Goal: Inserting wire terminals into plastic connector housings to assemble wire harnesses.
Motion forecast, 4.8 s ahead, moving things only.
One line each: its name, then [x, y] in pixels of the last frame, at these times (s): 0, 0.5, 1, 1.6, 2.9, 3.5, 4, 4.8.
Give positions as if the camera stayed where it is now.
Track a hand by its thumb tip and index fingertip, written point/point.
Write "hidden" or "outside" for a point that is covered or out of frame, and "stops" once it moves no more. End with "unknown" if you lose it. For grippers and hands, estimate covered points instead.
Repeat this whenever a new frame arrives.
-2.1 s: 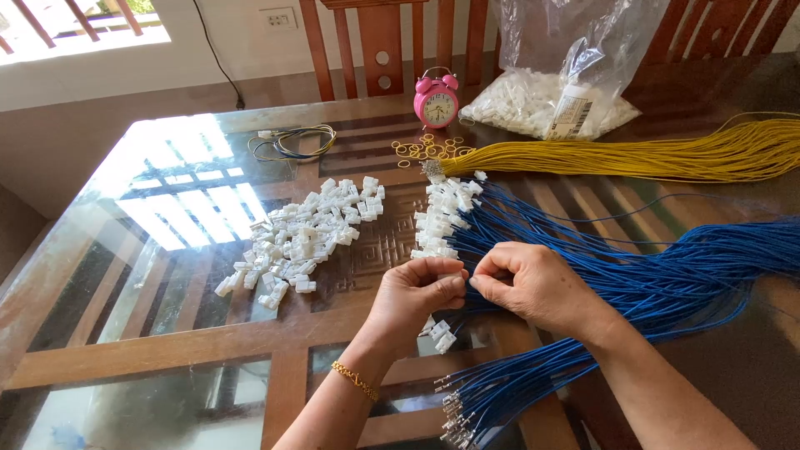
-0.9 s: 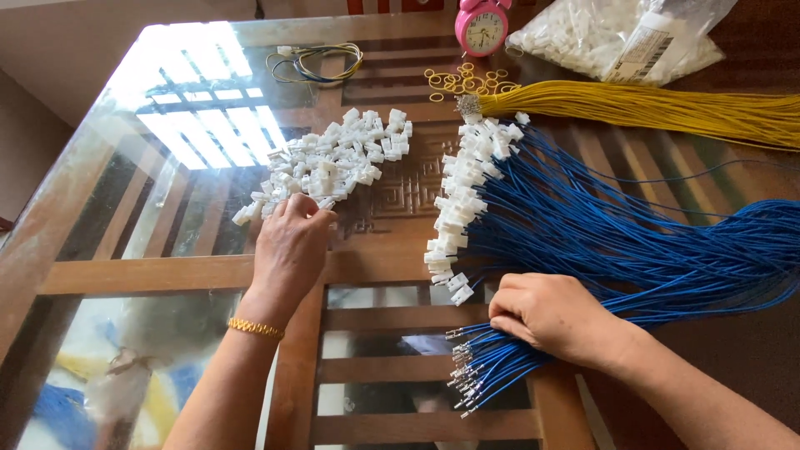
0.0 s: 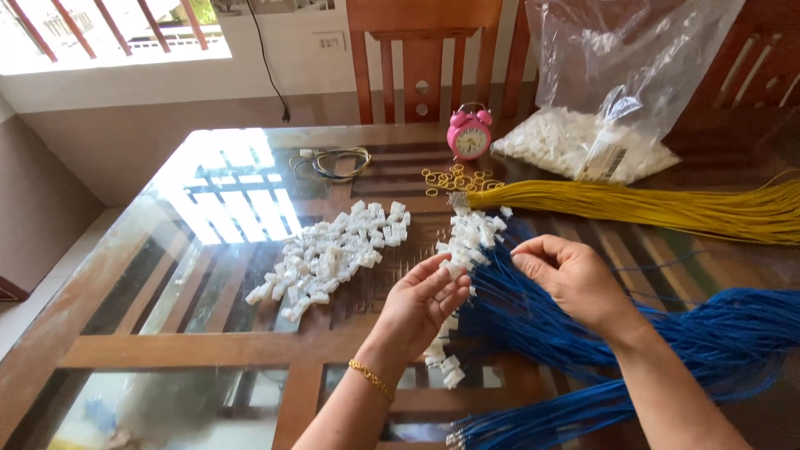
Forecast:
white plastic connector housing: hidden hidden hidden hidden hidden hidden [364, 264] [452, 271]
blue wire with metal terminal: [512, 256] [490, 281] [490, 281] [491, 282] hidden hidden hidden hidden
small bunch of blue wires: hidden hidden hidden hidden hidden [501, 419] [503, 378] [495, 281]
left hand: [446, 270]/[450, 258] [445, 271]/[447, 256] [446, 271]/[449, 260] [458, 273]/[454, 264] [396, 250]/[406, 240] [365, 276]/[372, 276] [365, 266]/[367, 260] [454, 267]/[456, 274]
right hand: [517, 258]/[512, 259] [496, 283]/[499, 293] [498, 281]/[499, 294] [494, 285]/[502, 296] [495, 290]/[494, 264] [502, 422]/[503, 416] [513, 383]/[521, 387] [490, 286]/[492, 288]

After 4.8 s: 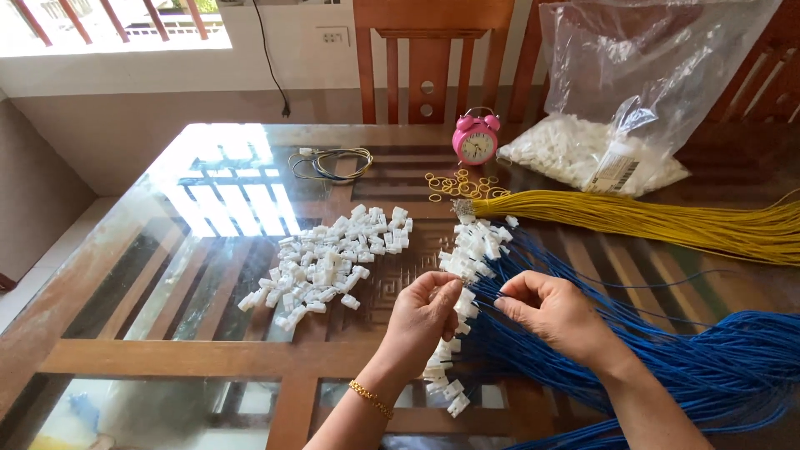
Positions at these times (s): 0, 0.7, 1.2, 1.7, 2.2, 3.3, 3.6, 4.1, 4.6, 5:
white plastic connector housing: [458, 286] [459, 291] [459, 285] [459, 286] [462, 290] [475, 301] [475, 302] hidden hidden hidden
white plastic connector housing: [350, 301] [350, 301] [350, 301] [350, 301] [350, 301] [350, 301] [350, 301] [350, 301] [353, 300] [375, 296]
small bunch of blue wires: [502, 297] [517, 287] [522, 292] [516, 293] [516, 293] [513, 296] [512, 296] [522, 269] [537, 259] [502, 292]
left hand: [460, 282]/[462, 289] [458, 294]/[470, 275] [456, 290]/[458, 277] [450, 280]/[456, 280] [449, 281]/[455, 288] [467, 291]/[465, 300] [468, 292]/[464, 300] [447, 288]/[431, 259] [350, 307]/[356, 300] [445, 287]/[454, 261]
right hand: [497, 303]/[499, 305] [505, 293]/[512, 311] [509, 295]/[519, 314] [505, 303]/[517, 315] [505, 304]/[516, 314] [503, 303]/[509, 314] [498, 304]/[506, 316] [511, 277]/[507, 283] [533, 269]/[526, 270] [498, 296]/[497, 306]

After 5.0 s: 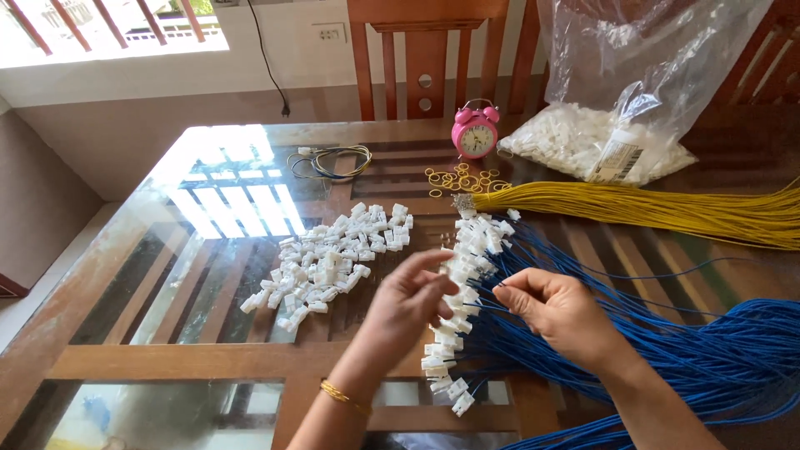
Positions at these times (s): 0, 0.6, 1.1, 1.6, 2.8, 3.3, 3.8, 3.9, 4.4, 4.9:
white plastic connector housing: [376, 294] [414, 286] [458, 278] [461, 281] [472, 296] [467, 295] [472, 291] [475, 290] [476, 291] hidden
small bunch of blue wires: [502, 286] [502, 288] [504, 292] [508, 288] [503, 290] [497, 296] [506, 288] [508, 288] [507, 288] [515, 263]
left hand: [444, 283]/[453, 257] [474, 290]/[476, 295] [445, 274]/[447, 271] [448, 269]/[456, 285] [461, 279]/[459, 296] [460, 277]/[459, 285] [461, 279]/[471, 281] [462, 284]/[473, 278] [468, 287]/[477, 278] [455, 283]/[449, 266]
right hand: [498, 290]/[498, 300] [497, 292]/[496, 299] [499, 294]/[503, 298] [502, 294]/[508, 298] [495, 297]/[498, 297] [488, 305]/[494, 304] [494, 295]/[498, 298] [496, 293]/[499, 296] [494, 293]/[496, 298] [514, 277]/[501, 271]

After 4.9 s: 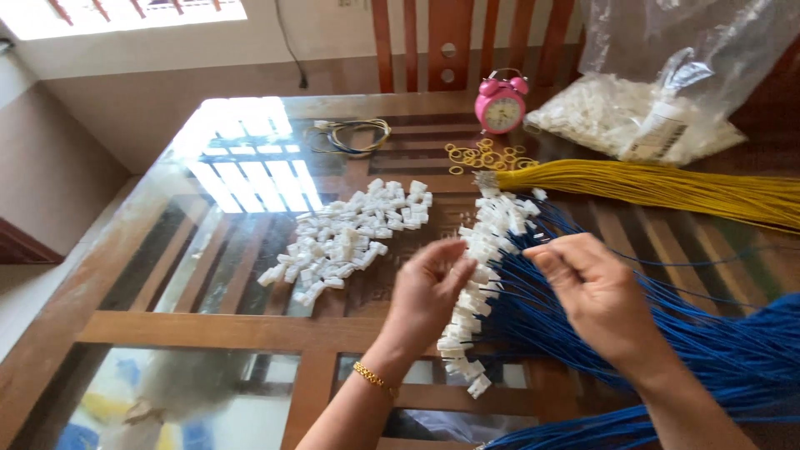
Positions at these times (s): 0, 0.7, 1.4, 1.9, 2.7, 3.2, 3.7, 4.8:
white plastic connector housing: hidden hidden hidden [491, 271] [496, 278] [497, 280] [505, 285] hidden
small bunch of blue wires: [541, 244] [552, 242] [524, 266] [529, 275] [524, 280] [526, 283] [522, 290] hidden
left hand: [476, 263]/[470, 245] [375, 250]/[379, 255] [488, 263]/[496, 249] [486, 273]/[491, 252] [487, 278]/[488, 253] [491, 282]/[488, 255] [501, 288]/[499, 263] [365, 276]/[370, 275]
right hand: [540, 259]/[526, 252] [551, 255]/[548, 256] [526, 272]/[524, 275] [532, 279]/[531, 286] [528, 284]/[528, 285] [529, 287]/[530, 291] [526, 293]/[529, 298] [548, 425]/[548, 417]

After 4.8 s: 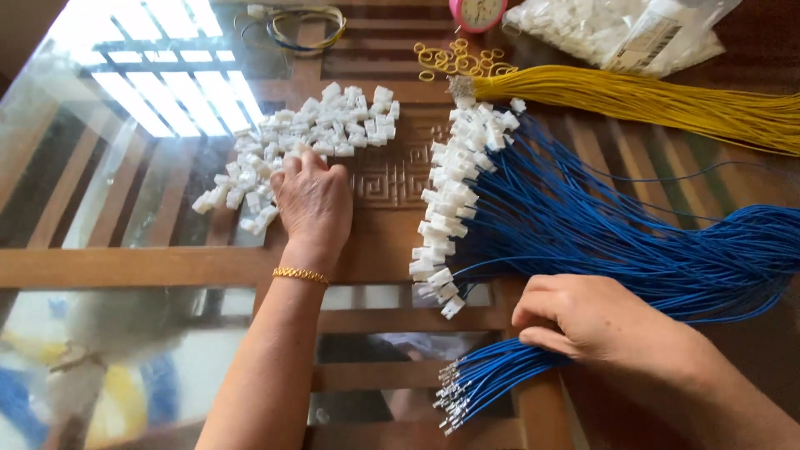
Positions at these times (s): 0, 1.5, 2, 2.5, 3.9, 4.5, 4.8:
small bunch of blue wires: hidden [484, 325] [521, 233] [507, 237] [532, 229] stops
left hand: [326, 199]/[332, 198] [463, 231]/[463, 214] [441, 251]/[457, 242] [465, 245]/[467, 240] [443, 230]/[445, 205] [452, 238]/[453, 215] [452, 239]/[452, 216]
right hand: [522, 339]/[521, 332] [502, 328]/[506, 325] [518, 248]/[511, 245] [497, 247]/[495, 259] [510, 244]/[511, 247] stops

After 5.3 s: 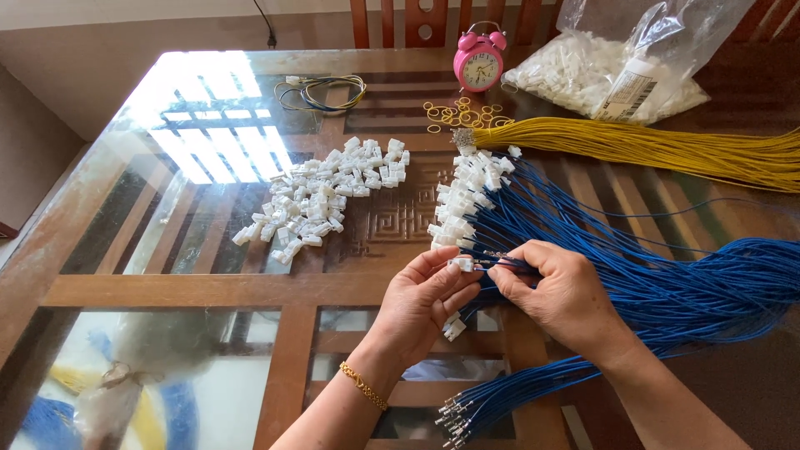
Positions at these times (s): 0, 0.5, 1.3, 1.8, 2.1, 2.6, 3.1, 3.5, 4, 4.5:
small bunch of blue wires: [510, 262] [507, 266] [503, 270] [540, 231] [533, 226] [506, 244] [504, 259] [509, 261] [522, 258] [525, 255]
left hand: [456, 265]/[457, 248] [460, 269]/[461, 252] [466, 271]/[466, 254] [428, 247]/[427, 226] [337, 237]/[344, 212] [350, 215]/[350, 205] [467, 255]/[472, 259] [469, 262]/[470, 264] [444, 247]/[450, 231] [453, 257]/[460, 227]
right hand: [493, 273]/[497, 277] [492, 273]/[496, 280] [488, 274]/[490, 272] [526, 238]/[514, 234] [526, 244]/[521, 235] [499, 257]/[496, 255] [492, 268]/[493, 267] [492, 268]/[490, 269] [501, 265]/[501, 266] [503, 264]/[506, 268]

